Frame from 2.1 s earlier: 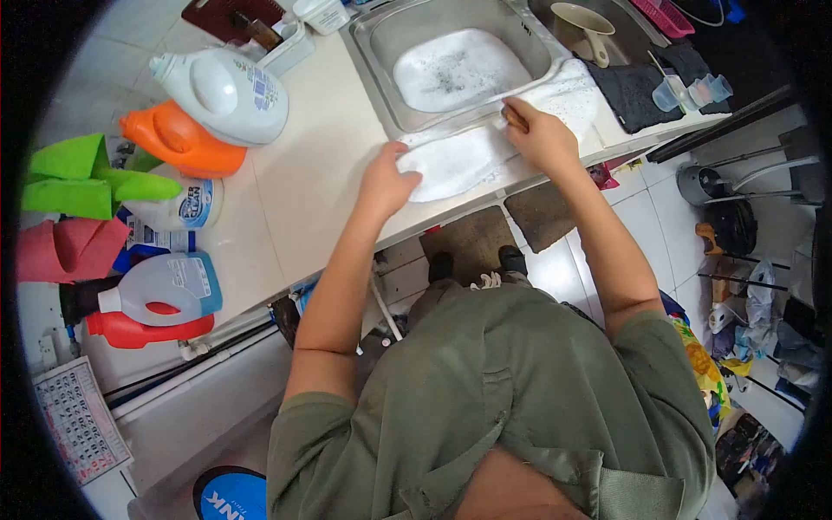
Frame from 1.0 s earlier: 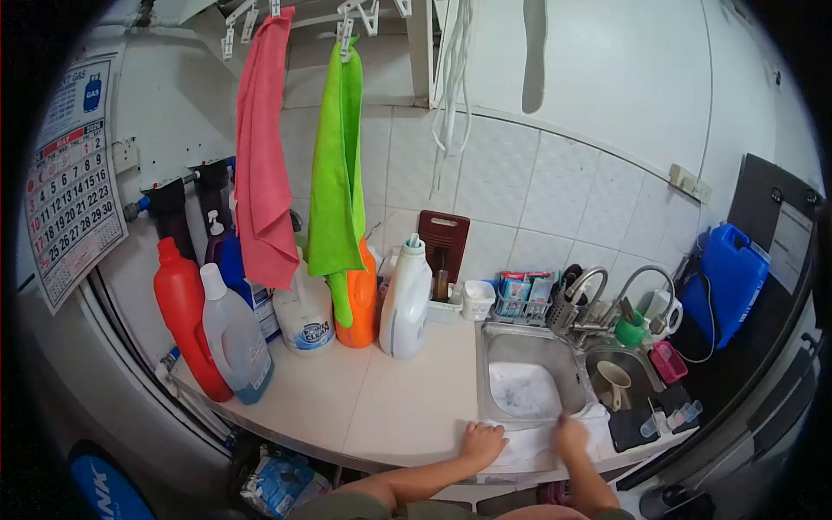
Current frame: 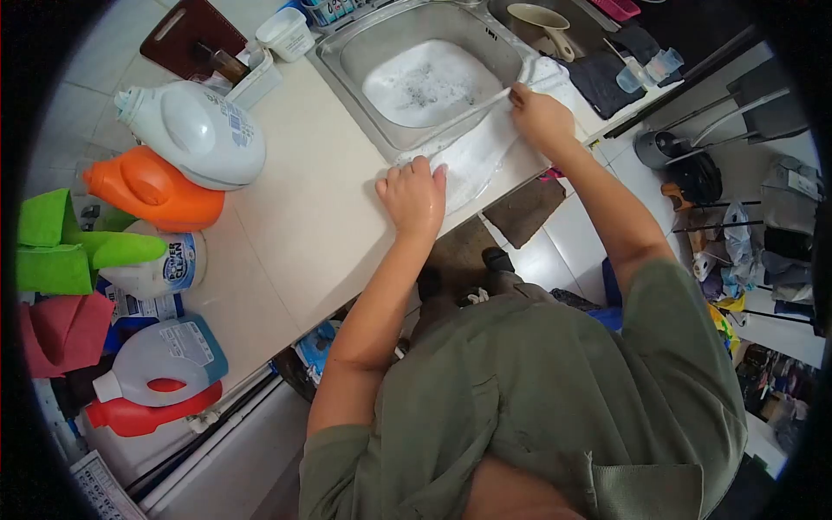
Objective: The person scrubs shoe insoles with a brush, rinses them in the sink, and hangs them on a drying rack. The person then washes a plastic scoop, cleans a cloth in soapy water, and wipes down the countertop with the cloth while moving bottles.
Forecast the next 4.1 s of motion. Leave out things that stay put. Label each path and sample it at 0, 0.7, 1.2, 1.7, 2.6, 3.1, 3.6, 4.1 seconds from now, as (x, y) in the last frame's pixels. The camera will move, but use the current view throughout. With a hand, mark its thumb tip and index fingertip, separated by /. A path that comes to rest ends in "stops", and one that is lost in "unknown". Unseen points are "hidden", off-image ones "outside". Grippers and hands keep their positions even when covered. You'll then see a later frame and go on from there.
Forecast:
white shoe insole: (471, 156) (466, 157) (485, 144) (480, 160) (471, 159) (475, 155) (477, 155) (470, 153)
wooden scrub brush: (516, 97) (497, 108) (535, 59) (574, 134) (508, 111) (508, 118) (502, 135) (485, 146)
left hand: (442, 170)/(425, 175) (437, 172)/(423, 174) (445, 154)/(432, 136) (490, 97)/(494, 83) (472, 171)/(461, 154) stops
right hand: (500, 118)/(494, 104) (491, 116)/(486, 107) (537, 68)/(538, 46) (576, 85)/(567, 89) (503, 120)/(498, 95) (503, 132)/(505, 121) (503, 144)/(504, 134) (492, 152)/(493, 140)

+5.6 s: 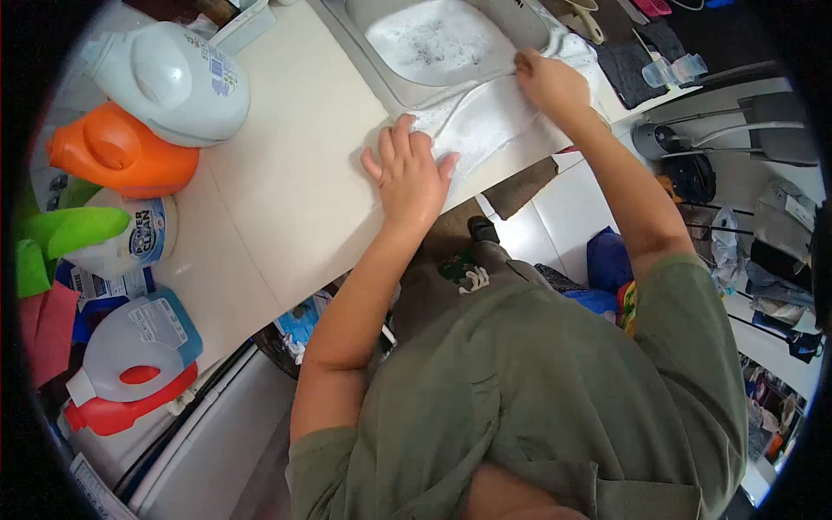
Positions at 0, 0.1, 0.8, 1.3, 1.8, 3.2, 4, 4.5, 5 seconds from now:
white shoe insole: (476, 123) (496, 100) (476, 120) (466, 37) outside outside outside outside outside
wooden scrub brush: (523, 64) (445, 119) (507, 78) (615, 44) (611, 18) outside hidden hidden hidden
left hand: (451, 159)/(428, 147) (451, 157)/(427, 145) (450, 157)/(425, 146) (428, 71)/(401, 73) outside outside outside outside outside
right hand: (504, 80)/(505, 69) (462, 121)/(460, 105) (507, 91)/(506, 84) (580, 41)/(581, 29) (569, 17)/(562, 12) outside outside outside outside

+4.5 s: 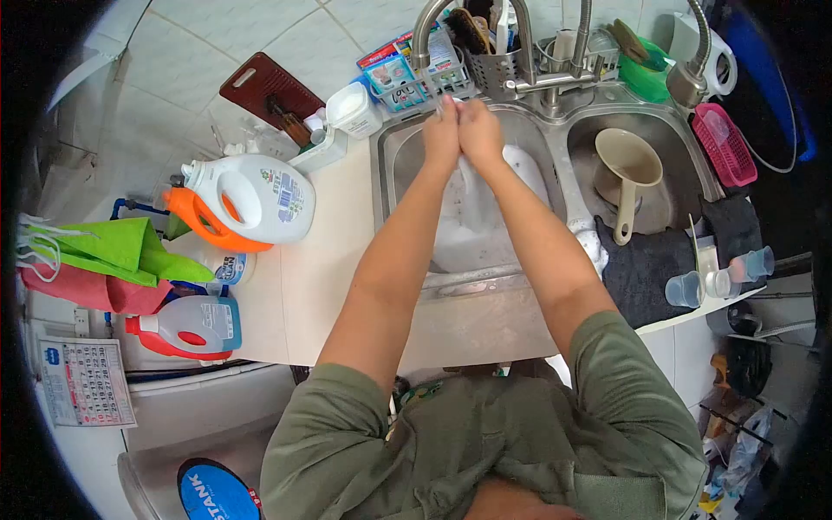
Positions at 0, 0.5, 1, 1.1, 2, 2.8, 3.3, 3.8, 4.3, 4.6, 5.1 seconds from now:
white shoe insole: (468, 182) (460, 159) (444, 125) (448, 125) (415, 111) (409, 117) (421, 112) (448, 132) (466, 143) (467, 152) (459, 134)
left hand: (453, 101)/(461, 115) (438, 94)/(448, 102) (413, 107)/(434, 98) (421, 109)/(445, 101) (428, 118)/(459, 115) (418, 115)/(448, 101) (453, 122)/(446, 116) (436, 115)/(439, 113) (431, 101)/(441, 105) (434, 89)/(431, 96) (448, 85)/(454, 96)
right hand: (460, 104)/(465, 114) (449, 122)/(456, 124) (474, 149)/(473, 146) (478, 151)/(477, 153) (468, 103)/(446, 116) (468, 109)/(483, 120) (478, 140)/(478, 140) (507, 145)/(501, 157) (506, 179)/(506, 192) (499, 185)/(504, 198) (512, 103)/(519, 82)

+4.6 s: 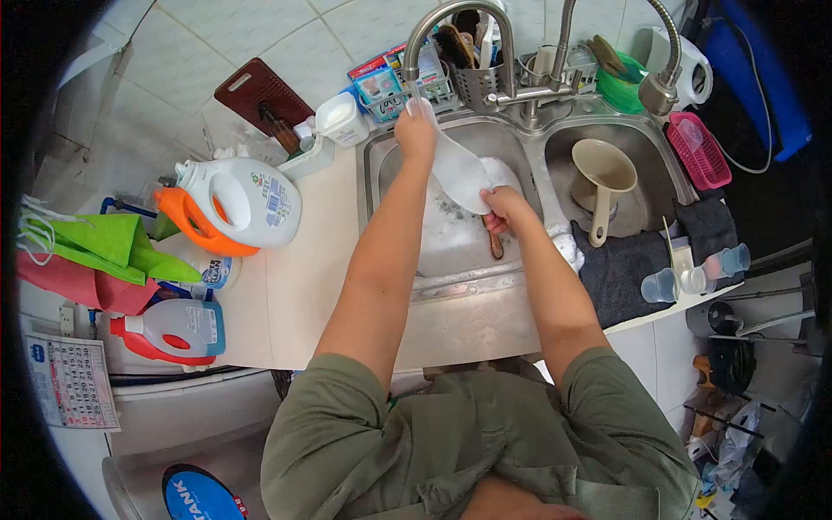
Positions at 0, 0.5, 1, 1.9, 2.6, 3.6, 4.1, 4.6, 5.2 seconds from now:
white shoe insole: (450, 161) (443, 143) (445, 152) (418, 135) (395, 126) (402, 128) (419, 144) (466, 151) (419, 127)
left hand: (421, 100)/(417, 107) (434, 97)/(439, 108) (432, 96)/(445, 101) (366, 73)/(376, 80) (413, 132)/(438, 132) (406, 126)/(425, 119) (430, 137)/(432, 131) (449, 117)/(459, 113) (395, 104)/(396, 99)
right hand: (480, 193)/(484, 205) (493, 115)/(500, 95) (487, 109)/(487, 97) (440, 155)/(438, 156) (430, 149)/(452, 127) (461, 144)/(455, 152) (473, 131)/(468, 140) (467, 113)/(477, 111) (438, 159)/(436, 161)

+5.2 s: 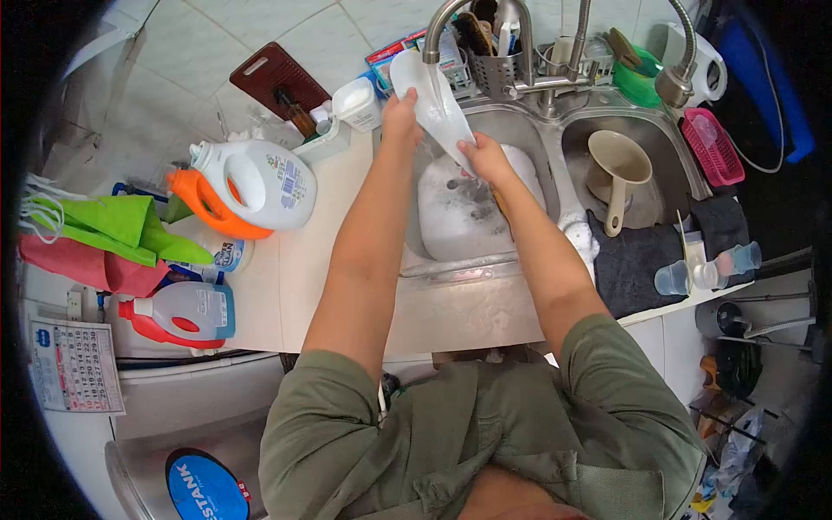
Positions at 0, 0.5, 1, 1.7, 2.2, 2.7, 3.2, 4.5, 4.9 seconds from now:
white shoe insole: (437, 112) (439, 147) (471, 146) (437, 144) (465, 137) (452, 121) (449, 122) (449, 170) (418, 127)
left hand: (414, 88)/(414, 84) (420, 98)/(418, 88) (467, 99)/(460, 94) (400, 105)/(413, 105) (460, 92)/(461, 90) (460, 81)/(460, 76) (453, 87)/(454, 86) (436, 100)/(434, 104) (388, 114)/(400, 108)
right hand: (456, 144)/(454, 146) (472, 176)/(474, 173) (483, 167)/(492, 159) (434, 86)/(444, 99) (471, 71)/(464, 79) (508, 92)/(507, 95) (503, 91)/(503, 97) (451, 104)/(452, 122) (435, 150)/(442, 152)

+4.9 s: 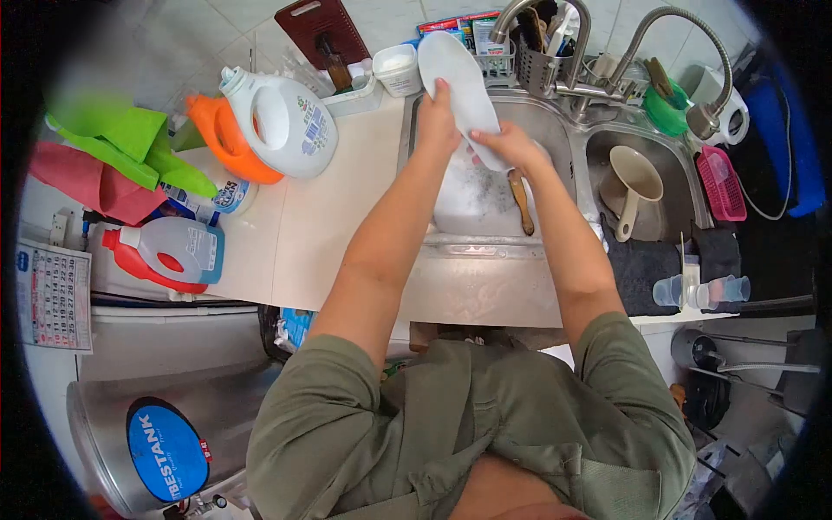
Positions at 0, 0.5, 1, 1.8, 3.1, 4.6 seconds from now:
white shoe insole: (464, 99) (456, 76) (456, 86) (438, 119) hidden hidden
left hand: (440, 79)/(450, 77) (434, 62)/(445, 66) (430, 74)/(441, 79) unknown
right hand: (478, 123)/(480, 128) (467, 125)/(474, 137) (469, 131)/(469, 136) (468, 110)/(473, 100) unknown

